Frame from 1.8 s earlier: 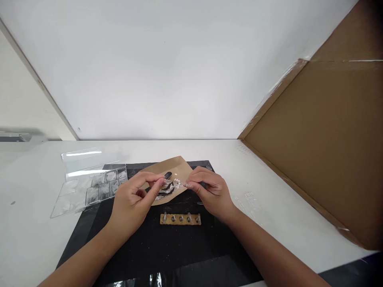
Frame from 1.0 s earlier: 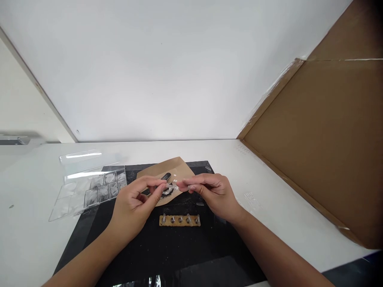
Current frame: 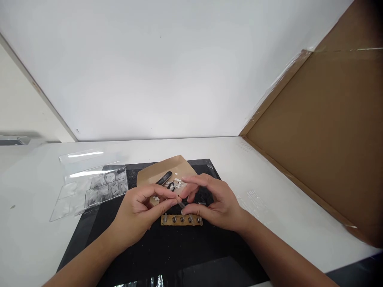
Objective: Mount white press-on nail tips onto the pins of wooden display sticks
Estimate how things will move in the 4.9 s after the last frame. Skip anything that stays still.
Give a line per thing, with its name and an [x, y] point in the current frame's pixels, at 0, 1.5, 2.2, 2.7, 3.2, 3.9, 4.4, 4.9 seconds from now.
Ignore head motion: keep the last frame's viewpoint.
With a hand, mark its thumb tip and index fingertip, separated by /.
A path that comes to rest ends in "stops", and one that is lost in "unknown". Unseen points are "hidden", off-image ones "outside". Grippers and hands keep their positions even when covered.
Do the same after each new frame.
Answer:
clear press-on nail tip: [181, 203] [183, 213] [184, 217] [184, 217] hidden hidden hidden hidden
left hand: [175, 199]/[174, 198] [165, 200]/[175, 198] [169, 221]/[169, 228] [174, 222]/[180, 223] [180, 224]/[186, 222] [186, 219]/[183, 225] [186, 217]/[183, 224] [181, 219]/[188, 217]
right hand: [183, 211]/[180, 180] [183, 223]/[181, 209] [185, 225]/[182, 211] [184, 225]/[182, 213] [186, 228]/[183, 211] [204, 204]/[197, 194] [204, 201]/[198, 194] [202, 201]/[196, 193]

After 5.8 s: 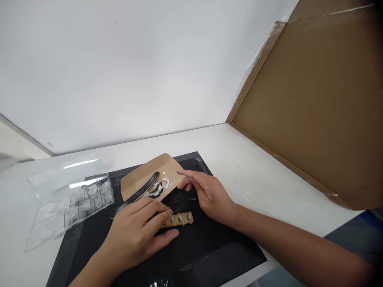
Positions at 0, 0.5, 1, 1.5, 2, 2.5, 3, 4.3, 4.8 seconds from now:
clear sheet of white adhesive tabs: hidden hidden hidden [215, 218] [215, 218] [215, 218] [215, 218] [208, 205] [205, 206]
left hand: [174, 226]/[172, 216] [173, 226]/[171, 219] [174, 229]/[171, 218] [144, 199]/[155, 183] [145, 204]/[140, 177] [145, 205]/[151, 189] [148, 208]/[151, 192] [147, 216]/[150, 197] [147, 217]/[151, 199]
right hand: [192, 181]/[177, 172] [190, 183]/[185, 159] [185, 184]/[183, 173] [193, 197]/[184, 195] [190, 197]/[191, 197] [207, 200]/[215, 194] [217, 216]/[211, 195] [207, 206]/[203, 188] [206, 199]/[211, 190]

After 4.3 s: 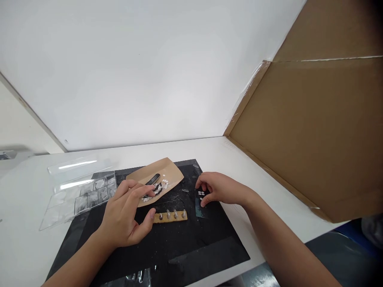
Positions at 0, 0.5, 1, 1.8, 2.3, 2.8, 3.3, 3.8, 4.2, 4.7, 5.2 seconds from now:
clear sheet of white adhesive tabs: [201, 205] [199, 204] [211, 194] [189, 236] [190, 244] [188, 242] [211, 214] [204, 199] hidden hidden hidden
small white adhesive tab: hidden hidden hidden hidden [188, 233] [187, 233] [171, 215] [163, 205] [165, 208] [167, 211] [169, 205]
left hand: [149, 205]/[154, 187] [150, 205]/[155, 189] [153, 207]/[160, 197] [176, 228]/[186, 216] [184, 237]/[191, 232] [184, 236]/[191, 235] [166, 215]/[171, 218] [160, 205]/[164, 205] [162, 207]/[166, 207] [162, 211]/[167, 209] [157, 224]/[158, 209]
right hand: [200, 206]/[198, 191] [200, 199]/[205, 193] [207, 191]/[219, 174] [203, 260]/[193, 202] [207, 267]/[194, 208] [205, 268]/[192, 208] [214, 231]/[213, 197] [185, 200]/[186, 192] [170, 215]/[168, 207] [170, 213]/[168, 211] [172, 204]/[170, 203]

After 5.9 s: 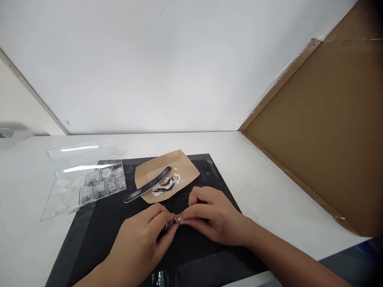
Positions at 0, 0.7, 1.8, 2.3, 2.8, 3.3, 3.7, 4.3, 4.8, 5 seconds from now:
left hand: [174, 224]/[176, 223] [173, 222]/[178, 225] [173, 222]/[178, 226] [173, 222]/[177, 227] [173, 222]/[177, 227] [173, 221]/[177, 228] [172, 222]/[177, 225] [178, 225]/[173, 209] [162, 203]/[166, 183] [159, 200]/[168, 185]
right hand: [184, 219]/[182, 218] [182, 218]/[182, 218] [183, 217]/[182, 217] [181, 219]/[181, 219] [179, 221]/[183, 220] [181, 217]/[181, 217] [183, 210]/[181, 207] [193, 184]/[184, 181] [160, 188]/[177, 142] [161, 186]/[177, 146]

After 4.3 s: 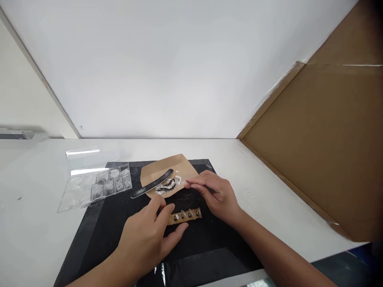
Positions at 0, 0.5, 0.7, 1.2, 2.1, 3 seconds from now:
left hand: [179, 221]/[175, 206] [166, 199]/[171, 180] [164, 195]/[173, 182] [161, 191]/[169, 180] [165, 198]/[176, 187] [163, 192]/[165, 191]
right hand: [193, 184]/[185, 181] [165, 185]/[181, 146] [166, 184]/[181, 149] [166, 179]/[181, 149] [170, 180]/[182, 153] [173, 174]/[174, 173]

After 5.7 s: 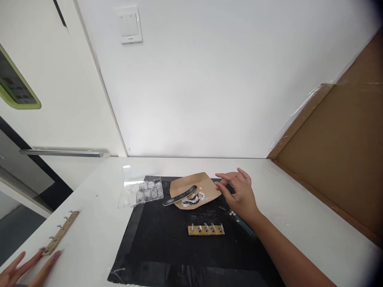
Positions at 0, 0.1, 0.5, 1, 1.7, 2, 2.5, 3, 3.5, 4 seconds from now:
wooden display stick with five pins: hidden hidden hidden [159, 188] [198, 194] [197, 195] [192, 202] stops
right hand: [218, 182]/[215, 177] [220, 182]/[217, 186] [221, 182]/[224, 163] [216, 189]/[205, 187] [207, 197]/[206, 187] [209, 198]/[206, 186] [204, 208]/[203, 196] [207, 202]/[210, 191] [207, 205]/[210, 195] [206, 208]/[205, 198]

